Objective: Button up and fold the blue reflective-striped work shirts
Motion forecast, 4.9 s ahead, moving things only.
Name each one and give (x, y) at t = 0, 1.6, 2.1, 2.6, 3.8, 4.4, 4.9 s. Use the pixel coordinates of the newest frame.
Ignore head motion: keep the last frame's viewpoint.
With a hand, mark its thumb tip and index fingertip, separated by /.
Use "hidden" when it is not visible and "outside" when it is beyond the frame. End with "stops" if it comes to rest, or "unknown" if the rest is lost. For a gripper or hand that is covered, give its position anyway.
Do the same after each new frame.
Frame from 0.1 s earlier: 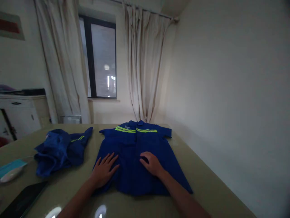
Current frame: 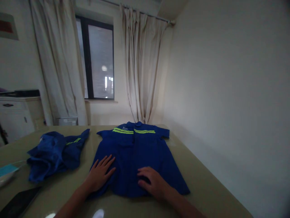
right hand: (140, 182)/(138, 174) (136, 188)/(138, 188) (131, 175)/(132, 162) (132, 175)/(133, 162) (133, 174)/(133, 163) (129, 153)/(130, 148) (125, 165)/(126, 162)

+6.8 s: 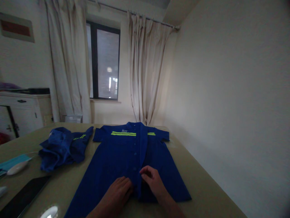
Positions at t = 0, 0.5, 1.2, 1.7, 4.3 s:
blue work shirt with reflective stripes: (134, 156) (133, 165) (140, 165) (133, 173) (98, 142)
right hand: (141, 174)/(140, 173) (137, 168)/(139, 155) (147, 160)/(142, 154) (174, 157)/(172, 159) unknown

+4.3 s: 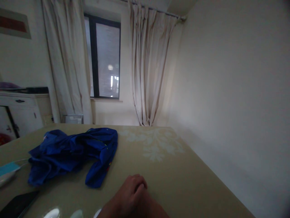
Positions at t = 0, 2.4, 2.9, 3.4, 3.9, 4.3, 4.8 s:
blue work shirt with reflective stripes: (94, 149) (95, 149) (135, 175) (138, 183) (137, 147) (138, 147) (134, 146)
left hand: (143, 185)/(146, 189) (106, 162)/(108, 159) (139, 179)/(143, 175) unknown

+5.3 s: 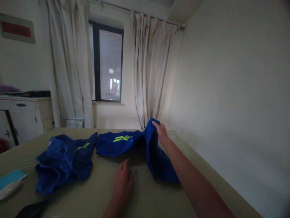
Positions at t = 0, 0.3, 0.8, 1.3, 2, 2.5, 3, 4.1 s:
blue work shirt with reflective stripes: (140, 145) (137, 152) (139, 155) (142, 154) (148, 161) (145, 160) (154, 189) (142, 184)
left hand: (129, 171)/(129, 160) (136, 176)/(135, 163) (134, 175)/(135, 167) (124, 165)/(124, 160) (138, 154)/(138, 149) (139, 146)/(134, 146) (147, 190)/(142, 188) (95, 186)/(102, 173)
right hand: (151, 122)/(149, 124) (145, 167)/(146, 153) (178, 162)/(170, 160) (162, 180)/(161, 172) (172, 143)/(170, 146) (163, 166)/(157, 156) (187, 145)/(181, 142) outside/(165, 206)

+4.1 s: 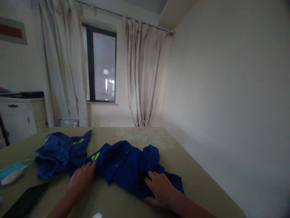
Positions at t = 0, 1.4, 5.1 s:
blue work shirt with reflective stripes: (129, 168) (139, 161) (141, 160)
left hand: (89, 171)/(95, 162) (105, 147)/(110, 142) (114, 140)/(112, 135)
right hand: (147, 202)/(147, 184) (164, 146)/(163, 145) (157, 167)/(156, 155)

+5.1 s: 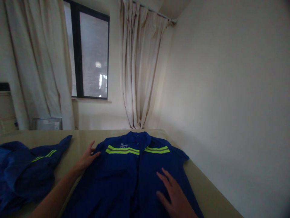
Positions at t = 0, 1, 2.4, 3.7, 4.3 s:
blue work shirt with reflective stripes: (136, 176) (122, 168) (123, 169) (120, 183) (121, 178)
left hand: (101, 150)/(98, 142) (112, 205)/(111, 185) (95, 179)/(89, 184) (91, 216)/(99, 191) (123, 189)/(120, 191)
right hand: (158, 191)/(157, 172) (123, 178)/(126, 173) (142, 175)/(141, 174) outside/(127, 206) (139, 177)/(137, 168)

